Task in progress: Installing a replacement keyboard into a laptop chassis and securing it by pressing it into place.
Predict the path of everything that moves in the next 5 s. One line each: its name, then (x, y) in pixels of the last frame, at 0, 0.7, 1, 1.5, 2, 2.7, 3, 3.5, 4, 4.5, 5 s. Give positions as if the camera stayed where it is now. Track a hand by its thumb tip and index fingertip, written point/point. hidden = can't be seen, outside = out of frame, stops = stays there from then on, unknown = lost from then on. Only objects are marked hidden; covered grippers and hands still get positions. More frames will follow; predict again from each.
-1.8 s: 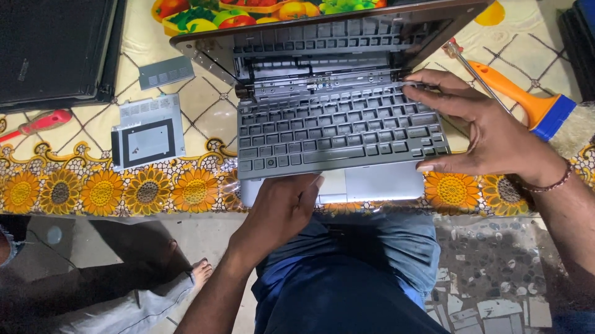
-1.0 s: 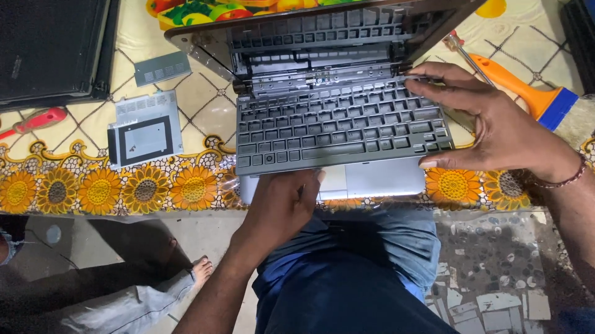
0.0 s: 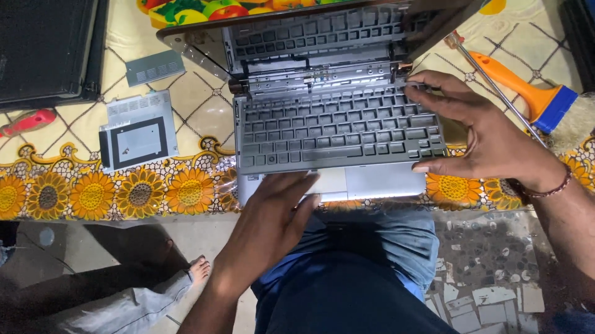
silver replacement keyboard: (339, 128) (332, 128) (332, 130) (331, 131) (330, 131) (333, 133) (332, 133) (326, 124) (323, 120) stops
left hand: (317, 202)/(323, 182) (250, 167)/(241, 138) (253, 169)/(243, 143) (244, 161)/(238, 139) (242, 147)/(243, 131) (239, 148)/(244, 143) (231, 140)/(240, 137) (226, 134)/(235, 133) (229, 134)/(236, 128) (305, 151)/(295, 99) (305, 151)/(297, 105)
right hand: (421, 173)/(406, 91) (407, 174)/(395, 93) (417, 177)/(398, 89) (433, 134)/(438, 108) (426, 135)/(423, 132) (427, 133)/(427, 130) (427, 129)/(424, 128) (422, 125)/(421, 125) (420, 124)/(421, 112) (395, 134)/(401, 90) (391, 145)/(398, 86)

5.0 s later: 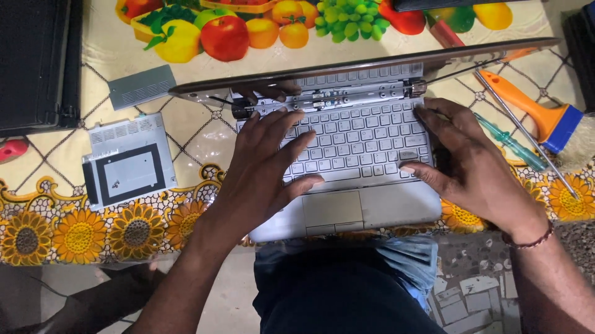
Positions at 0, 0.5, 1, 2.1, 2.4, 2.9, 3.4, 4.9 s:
left hand: (319, 183)/(312, 137) (329, 182)/(319, 137) (404, 248)/(393, 183) (382, 199)/(361, 118) (377, 183)/(359, 121) (369, 182)/(355, 120) (365, 183)/(357, 121) (328, 184)/(304, 125)
right hand: (409, 175)/(415, 113) (425, 178)/(415, 109) (429, 218)/(429, 173) (417, 168)/(415, 106) (419, 177)/(416, 107) (415, 181)/(410, 108) (403, 185)/(416, 127) (410, 186)/(411, 122)

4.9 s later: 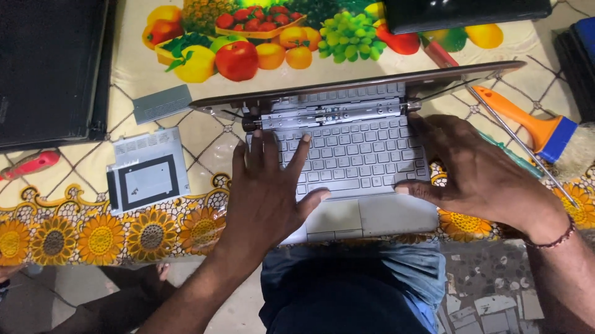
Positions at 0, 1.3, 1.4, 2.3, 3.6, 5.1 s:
left hand: (327, 190)/(304, 135) (354, 187)/(332, 128) (355, 187)/(333, 129) (360, 186)/(335, 126) (254, 165)/(237, 127) (272, 201)/(258, 145)
right hand: (403, 192)/(404, 132) (378, 208)/(390, 148) (376, 206)/(390, 147) (374, 212)/(398, 125) (365, 201)/(389, 125) (388, 212)/(389, 143)

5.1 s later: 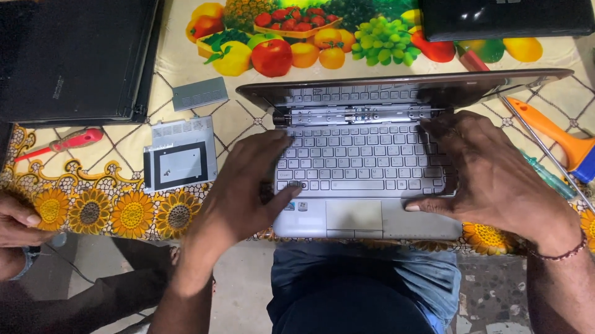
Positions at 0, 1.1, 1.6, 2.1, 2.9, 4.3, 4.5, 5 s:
left hand: (300, 192)/(291, 137) (271, 181)/(278, 150) (273, 183)/(291, 151) (349, 194)/(339, 129) (326, 225)/(313, 192) (269, 198)/(264, 163) (225, 176)/(208, 138) (254, 111)/(251, 67)
right hand: (413, 215)/(418, 147) (413, 212)/(425, 136) (430, 219)/(459, 137) (453, 224)/(469, 179) (402, 206)/(392, 161) (579, 88)/(583, 29) (554, 88)/(546, 38) (562, 94)/(549, 66)

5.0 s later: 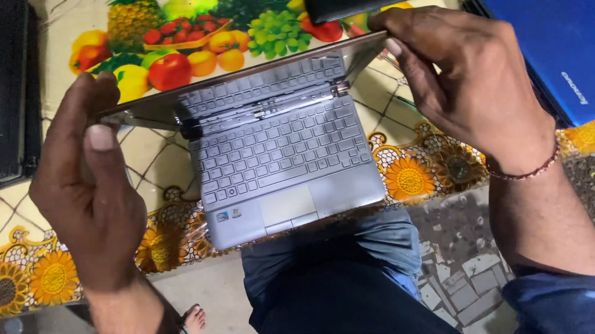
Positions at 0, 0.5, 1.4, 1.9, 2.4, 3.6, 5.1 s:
Toshiba netbook with brown lid: (280, 148) (289, 156) (287, 164) (281, 163) (286, 158) (278, 152) (282, 154)
left hand: (98, 131)/(93, 86) (160, 209)/(162, 190) (232, 249)/(224, 233) (167, 184)/(175, 169) (192, 142)/(197, 152) (173, 129)/(170, 159) (178, 123)/(203, 129)
right hand: (397, 43)/(379, 21) (417, 155)/(406, 137) (371, 211)/(363, 176) (372, 132)/(372, 111) (358, 95)/(355, 97) (364, 80)/(359, 92) (358, 81)/(354, 94)

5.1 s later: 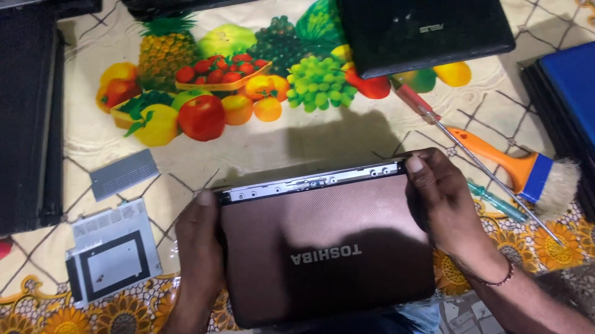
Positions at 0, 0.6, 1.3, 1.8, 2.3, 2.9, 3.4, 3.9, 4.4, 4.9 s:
Toshiba netbook with brown lid: (325, 241) (321, 238) (322, 219) (338, 256) (314, 213) (336, 222) (309, 235) (303, 215) (301, 220) (292, 239)
left hand: (215, 192)/(238, 194) (251, 213)/(241, 192) (241, 187)/(236, 171) (261, 205)/(271, 199) (146, 231)/(208, 155) (274, 217)/(280, 185) (287, 182)/(273, 161) (308, 169)/(287, 165) (311, 167)/(301, 164) (251, 301)/(228, 261)
right hand: (413, 161)/(405, 170) (409, 217)/(402, 181) (368, 267)/(336, 229) (368, 275)/(367, 228) (399, 204)/(397, 162) (380, 189)/(379, 185) (353, 265)/(325, 287) (371, 284)/(356, 276) (385, 241)/(374, 197) (365, 221)/(350, 170)

